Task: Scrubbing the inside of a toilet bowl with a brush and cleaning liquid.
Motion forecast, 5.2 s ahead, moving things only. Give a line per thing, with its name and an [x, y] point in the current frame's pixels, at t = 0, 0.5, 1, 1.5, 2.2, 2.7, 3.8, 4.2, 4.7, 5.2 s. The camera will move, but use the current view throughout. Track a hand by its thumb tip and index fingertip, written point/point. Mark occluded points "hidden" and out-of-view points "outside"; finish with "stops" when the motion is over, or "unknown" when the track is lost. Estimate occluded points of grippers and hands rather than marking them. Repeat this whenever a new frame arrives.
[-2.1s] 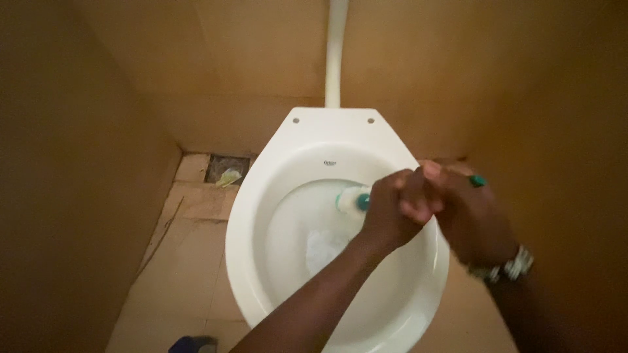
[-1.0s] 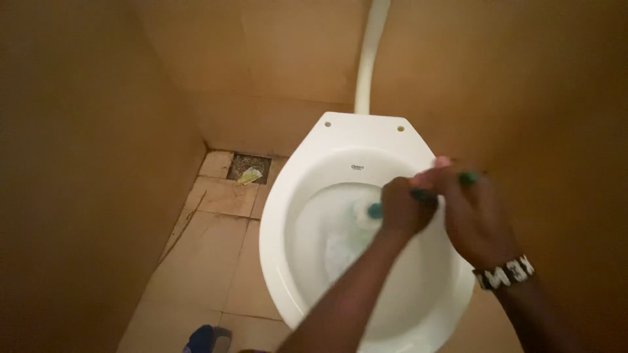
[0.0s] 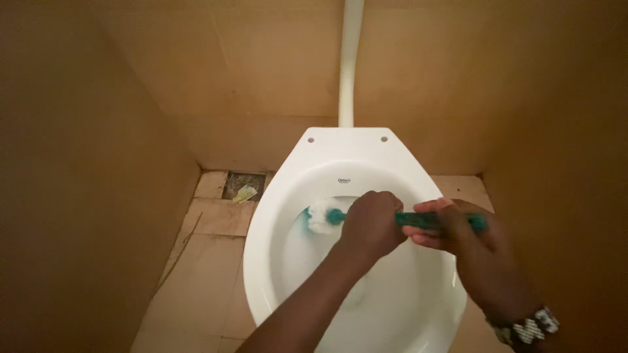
green and white toilet brush: [383, 219] [373, 233] [380, 221] [378, 232] [375, 234] [379, 218] [375, 221] [384, 235] [398, 213] [405, 208]
left hand: [406, 229]/[392, 230] [401, 238]/[386, 240] [405, 232]/[389, 236] [401, 238]/[387, 238] [398, 238]/[385, 238] [401, 226]/[389, 226] [392, 230]/[381, 231] [400, 243]/[389, 238] [422, 215]/[408, 216] [429, 189]/[420, 204]
right hand: [442, 203]/[415, 218] [434, 211]/[409, 223] [446, 204]/[417, 218] [436, 206]/[413, 220] [436, 207]/[412, 219] [444, 199]/[417, 213] [434, 198]/[411, 212] [439, 213]/[416, 222] [440, 202]/[426, 206] [440, 193]/[432, 201]

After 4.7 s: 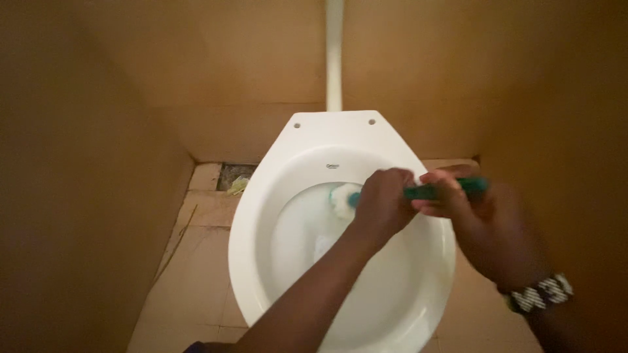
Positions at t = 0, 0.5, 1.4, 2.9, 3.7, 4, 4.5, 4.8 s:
green and white toilet brush: [394, 195] [401, 189] [398, 204] [432, 217] [442, 226] [433, 237] [373, 214] [377, 227]
left hand: [419, 197]/[405, 198] [425, 168]/[417, 185] [433, 198]/[414, 204] [460, 198]/[447, 217] [462, 221]/[451, 214] [451, 229]/[441, 235] [391, 221]/[381, 221] [390, 225]/[382, 226]
right hand: [438, 180]/[423, 186] [437, 170]/[429, 179] [423, 180]/[423, 183] [454, 150]/[446, 186] [481, 146]/[485, 170] [446, 158]/[443, 173] [428, 167]/[419, 190] [429, 180]/[413, 205]

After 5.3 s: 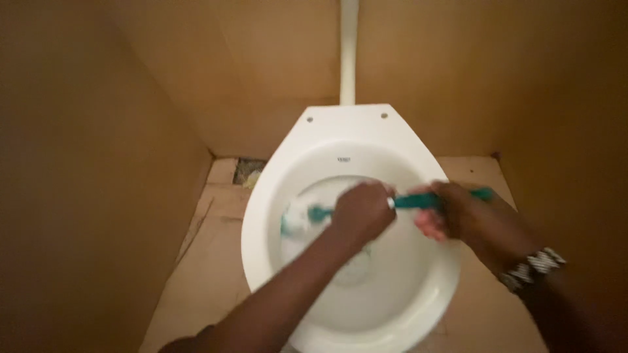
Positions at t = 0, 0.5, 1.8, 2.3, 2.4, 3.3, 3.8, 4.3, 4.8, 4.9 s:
green and white toilet brush: [374, 205] [371, 203] [381, 220] [369, 221] [364, 212] [372, 220] [377, 211] [384, 212] [389, 203] [393, 209]
left hand: [389, 209]/[387, 213] [387, 196]/[387, 198] [393, 224]/[384, 228] [390, 215]/[375, 228] [386, 209]/[377, 216] [392, 231]/[377, 232] [403, 216]/[393, 217] [400, 226]/[393, 219] [401, 223]/[393, 213] [409, 221]/[397, 214]
right hand: [438, 184]/[416, 204] [428, 187]/[403, 204] [440, 201]/[411, 216] [435, 209]/[410, 215] [434, 205]/[406, 209] [400, 239]/[413, 260] [410, 232]/[418, 246] [421, 229]/[429, 248] [445, 227]/[447, 241] [443, 227]/[446, 243]

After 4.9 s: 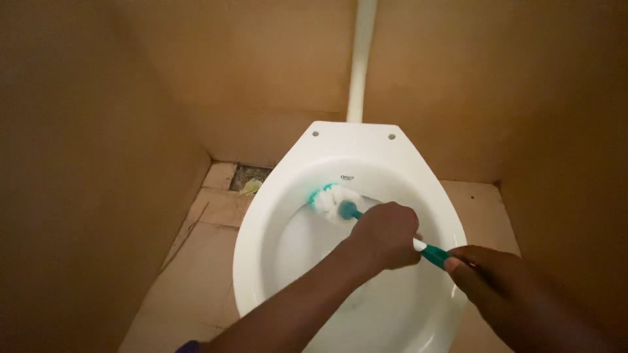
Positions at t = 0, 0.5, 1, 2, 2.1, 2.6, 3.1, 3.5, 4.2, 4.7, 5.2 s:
green and white toilet brush: [396, 234] [399, 235] [387, 238] [398, 241] [394, 239] [397, 238] [392, 233] [403, 239] [369, 245] [394, 239] [383, 246]
left hand: [411, 248]/[399, 239] [410, 253]/[402, 251] [395, 258]/[389, 255] [421, 257]/[413, 251] [415, 255]/[405, 249] [421, 253]/[412, 247] [414, 231]/[402, 225] [437, 253]/[417, 242] [370, 257]/[364, 251] [407, 237]/[403, 228] [413, 224]/[400, 255]
right hand: [448, 259]/[450, 275] [444, 266]/[445, 279] [429, 279]/[430, 286] [437, 270]/[446, 276] [435, 265]/[442, 273] [431, 272]/[440, 277] [437, 257]/[439, 259] [440, 279]/[446, 280] [411, 264]/[406, 258] [440, 266]/[425, 262] [435, 263]/[427, 259]

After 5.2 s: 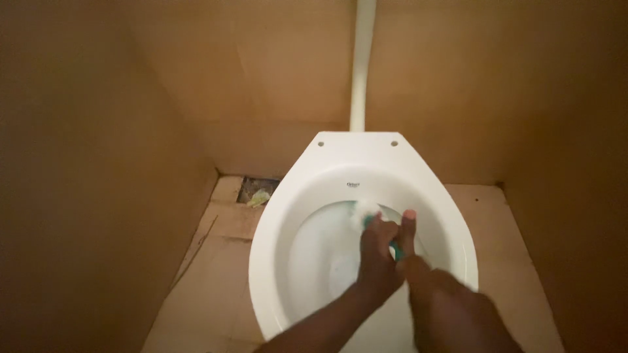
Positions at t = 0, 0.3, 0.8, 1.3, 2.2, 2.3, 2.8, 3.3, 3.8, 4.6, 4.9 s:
green and white toilet brush: [389, 244] [417, 248] [422, 241] [392, 233] [373, 233] [374, 247] [375, 260] [373, 252] [383, 267] [374, 234] [385, 257]
left hand: [416, 221]/[405, 252] [428, 228]/[421, 232] [443, 213]/[426, 244] [418, 222]/[398, 238] [385, 238]/[374, 243] [379, 253]/[371, 251] [382, 262]/[373, 263] [379, 259]/[374, 256] [381, 265]/[375, 265] [384, 235]/[380, 236] [388, 269]/[383, 269]
right hand: [439, 257]/[431, 255] [420, 266]/[417, 259] [430, 273]/[422, 257] [437, 273]/[425, 254] [422, 256]/[437, 258] [429, 262]/[441, 267] [440, 266]/[446, 262] [430, 264]/[437, 253] [438, 264]/[447, 260] [419, 249]/[438, 248] [439, 258]/[446, 255]

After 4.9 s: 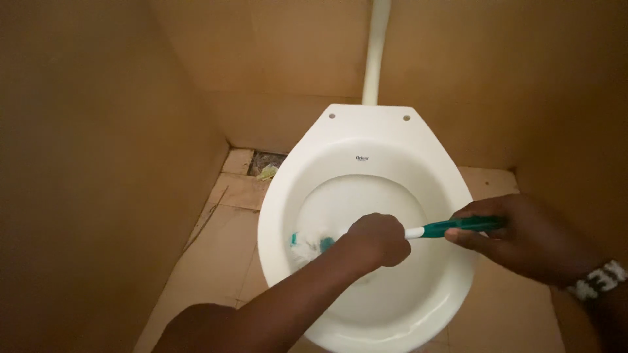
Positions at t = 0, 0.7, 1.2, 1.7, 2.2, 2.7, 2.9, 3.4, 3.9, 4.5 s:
green and white toilet brush: [391, 236] [387, 212] [385, 221] [392, 211] [392, 210] [396, 211] [393, 216] [381, 232] [391, 220] [404, 220]
left hand: [393, 248]/[388, 248] [399, 232]/[391, 229] [400, 224]/[394, 224] [411, 208]/[398, 220] [404, 219]/[403, 218] [406, 218]/[405, 221] [397, 224]/[393, 222] [391, 243]/[382, 239] [405, 236]/[396, 230] [429, 218]/[409, 227]
right hand: [445, 237]/[451, 236] [425, 237]/[448, 239] [440, 235]/[449, 243] [437, 234]/[453, 247] [438, 233]/[452, 243] [434, 234]/[455, 242] [447, 240]/[448, 256] [449, 221]/[448, 244] [436, 243]/[436, 253] [443, 249]/[452, 261]

